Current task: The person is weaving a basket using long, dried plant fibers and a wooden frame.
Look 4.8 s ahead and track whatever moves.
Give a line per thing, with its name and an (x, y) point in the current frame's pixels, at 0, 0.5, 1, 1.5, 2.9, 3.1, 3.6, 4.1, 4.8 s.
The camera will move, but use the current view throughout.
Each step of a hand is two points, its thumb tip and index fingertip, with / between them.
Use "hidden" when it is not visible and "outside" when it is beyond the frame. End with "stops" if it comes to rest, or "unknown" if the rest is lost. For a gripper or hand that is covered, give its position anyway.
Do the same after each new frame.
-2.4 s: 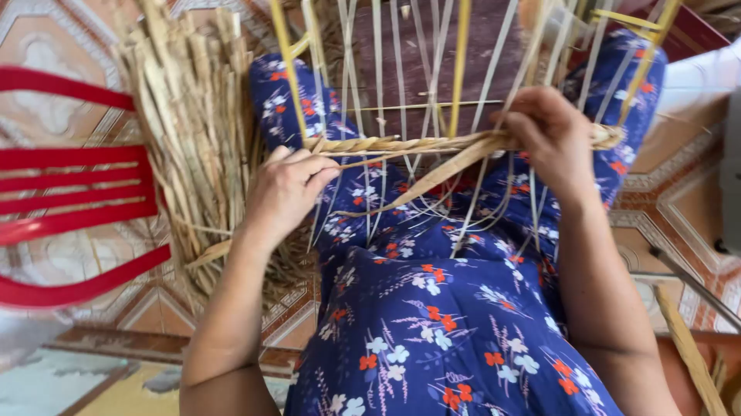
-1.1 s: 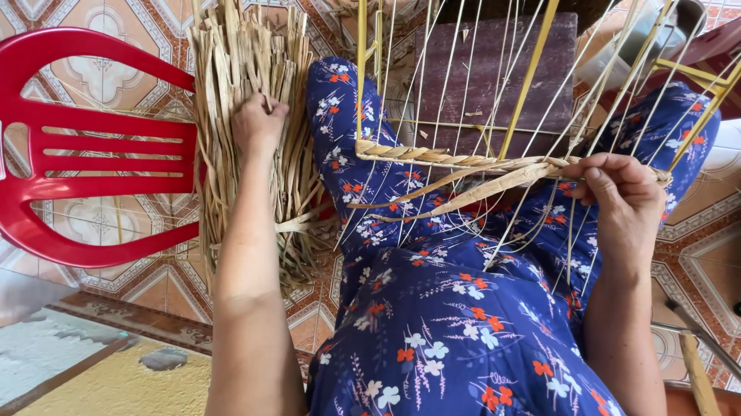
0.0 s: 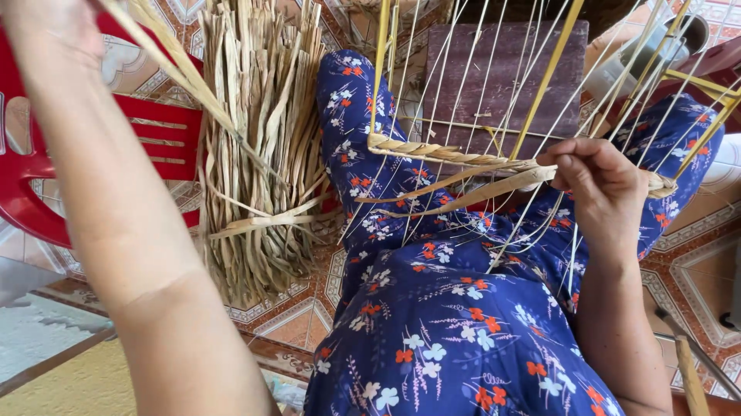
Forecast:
yellow basket frame with white strings and braided rim: (515, 148) (523, 140) (523, 139) (540, 129) (527, 134) (532, 131) (526, 130) (534, 129) (529, 136)
long tan dried fiber strand: hidden hidden hidden (430, 197) (373, 192) (351, 200) (367, 199) (379, 201) (393, 186)
right hand: (562, 158)/(557, 152) (609, 158)/(604, 154) (640, 162)/(635, 153) (578, 151)/(593, 134) (585, 141)/(589, 144) (577, 154)/(581, 141) (558, 151)/(567, 145) (542, 147)/(541, 142) (555, 144)/(561, 137)

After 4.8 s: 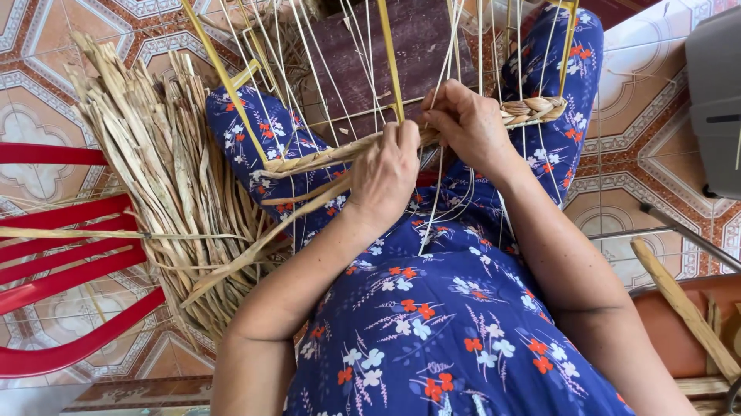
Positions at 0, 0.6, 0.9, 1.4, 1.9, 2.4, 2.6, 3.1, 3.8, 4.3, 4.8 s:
long tan dried fiber strand: (295, 215) (259, 73) (343, 21) (303, 3) (289, 18) (435, 62) (451, 64) (363, 99) (229, 182) (221, 170) (218, 197)
left hand: (408, 140)/(406, 138) (411, 143)/(395, 134) (389, 96)/(385, 75) (396, 94)/(384, 76) (375, 101)/(373, 76) (340, 121)/(354, 115) (341, 164)/(345, 161) (292, 162)/(291, 166) (251, 195)/(263, 207) (369, 150)/(364, 147) (389, 161)/(376, 155)
right hand: (427, 114)/(429, 104) (407, 124)/(412, 114) (414, 109)/(424, 92) (405, 117)/(408, 113) (382, 76)/(378, 37) (466, 53)/(462, 57) (453, 83)/(450, 64) (543, 77)/(535, 72) (507, 90)/(502, 83) (406, 145)/(400, 115) (394, 127)/(393, 113)

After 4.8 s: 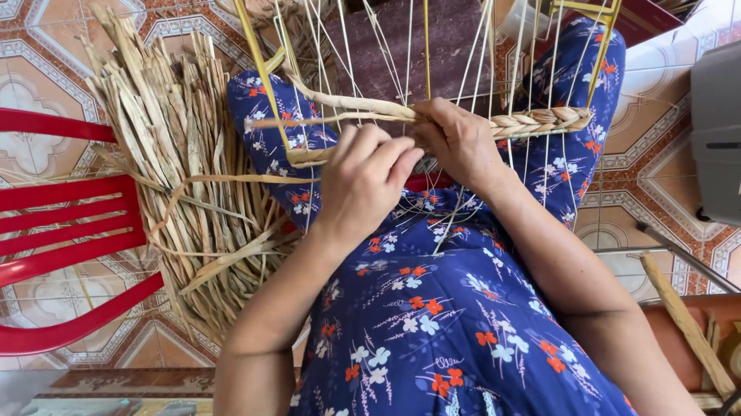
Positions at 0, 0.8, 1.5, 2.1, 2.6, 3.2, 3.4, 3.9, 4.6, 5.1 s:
long tan dried fiber strand: (237, 178) (232, 209) (231, 184) (223, 159) (302, 89) (299, 82) (219, 104) (190, 134) (245, 146) (219, 137)
left hand: (416, 154)/(402, 148) (394, 137)/(389, 110) (382, 158)/(376, 152) (343, 171)/(353, 168) (382, 162)/(378, 152) (307, 86)/(342, 100) (240, 121)/(265, 68) (343, 136)/(327, 128) (394, 173)/(375, 149) (352, 138)/(337, 135)
right hand: (419, 123)/(420, 108) (412, 127)/(408, 118) (425, 111)/(428, 101) (406, 149)/(394, 130) (398, 132)/(402, 123) (405, 123)/(406, 116) (391, 127)/(391, 124) (392, 129)/(399, 120) (396, 122)/(388, 109) (379, 128)/(383, 118)

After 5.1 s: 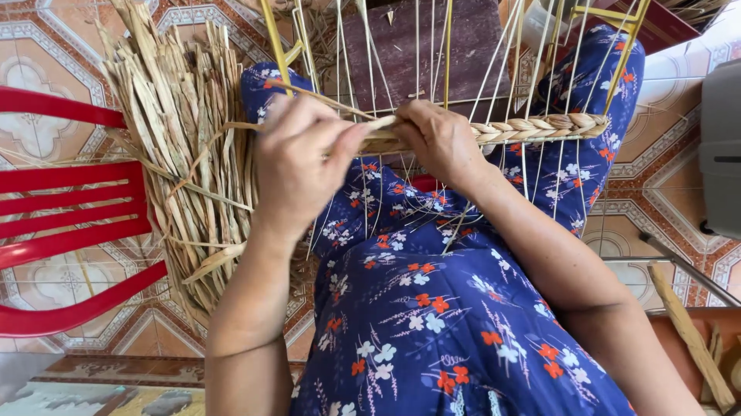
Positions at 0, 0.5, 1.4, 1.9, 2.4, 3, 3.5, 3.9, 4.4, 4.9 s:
long tan dried fiber strand: (237, 126) (255, 166) (249, 175) (246, 176) (247, 69) (275, 85) (185, 129) (337, 144) (295, 162) (256, 179)
left hand: (374, 134)/(359, 131) (386, 129)/(386, 134) (355, 153)/(351, 149) (361, 154)/(368, 147) (364, 156)/(353, 145) (324, 96)/(351, 113) (322, 117)/(291, 75) (343, 150)/(325, 139) (342, 147)/(336, 143) (358, 118)/(359, 112)
right hand: (398, 126)/(402, 116) (404, 130)/(406, 122) (401, 126)/(405, 122) (403, 130)/(400, 118) (382, 132)/(388, 127) (383, 121)/(386, 119) (373, 127)/(377, 126) (380, 117)/(384, 111) (361, 149)/(359, 130) (374, 125)/(376, 118)

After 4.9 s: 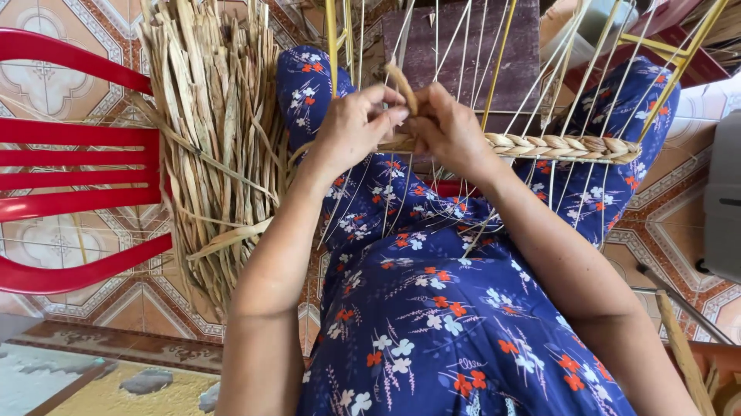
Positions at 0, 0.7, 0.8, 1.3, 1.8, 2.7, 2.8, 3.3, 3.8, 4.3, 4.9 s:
yellow basket frame with white strings and braided rim: (484, 121) (473, 121) (477, 122) (476, 122) (474, 120) (468, 132) (468, 132) (468, 132) (468, 132) (483, 127) (481, 126)
long tan dried fiber strand: (295, 154) (278, 161) (284, 164) (319, 191) (317, 181) (295, 189) (295, 189) (295, 189) (295, 189) hidden hidden
long dried fiber strand with dark patch: (203, 156) (203, 156) (203, 156) (203, 156) (210, 141) (319, 212) (327, 128) (424, 165) (275, 178) (233, 202) (248, 185)
left hand: (399, 108)/(399, 102) (372, 139)/(359, 132) (374, 142)/(356, 138) (303, 236)/(299, 241) (228, 150)/(218, 158) (275, 224)/(284, 213) (233, 202)/(244, 188) (148, 146)/(133, 127) (194, 121)/(230, 125) (388, 156)/(388, 138) (396, 146)/(395, 127)
right hand: (412, 117)/(415, 110) (392, 121)/(396, 113) (395, 120)/(401, 112) (404, 116)/(403, 105) (405, 122)/(400, 111) (356, 90)/(345, 91) (429, 45)/(426, 59) (504, 105)/(497, 109) (413, 150)/(405, 133) (410, 128)/(414, 120) (417, 167)/(421, 158)

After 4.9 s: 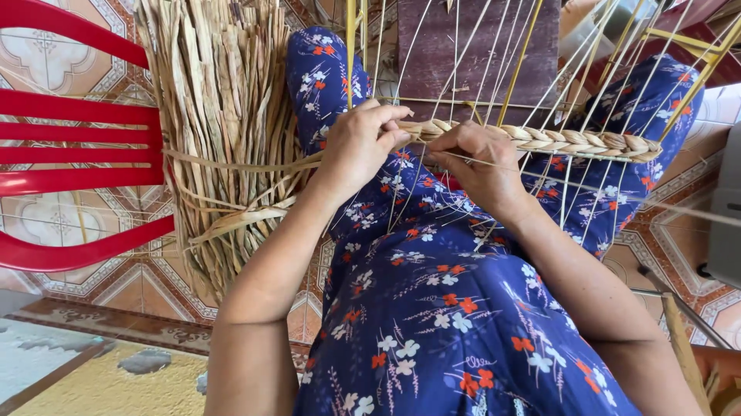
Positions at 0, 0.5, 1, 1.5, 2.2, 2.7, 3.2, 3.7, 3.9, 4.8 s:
long dried fiber strand with dark patch: (255, 168) (254, 165) (238, 158) (311, 156) (330, 159) (320, 171) (378, 139) (303, 188) (305, 187) (310, 187)
left hand: (409, 135)/(409, 115) (406, 144)/(397, 122) (394, 131)/(393, 120) (355, 86)/(335, 76) (285, 43)/(337, 42) (351, 122)/(335, 107) (375, 149)/(355, 129) (279, 136)/(285, 137) (230, 95)/(232, 94) (237, 44)/(234, 46)
right hand: (430, 157)/(435, 148) (422, 89)/(424, 93) (427, 85)/(428, 86) (397, 110)/(402, 104) (397, 101)/(400, 96) (386, 110)/(394, 101) (392, 108)/(398, 103) (391, 110)/(400, 106) stops

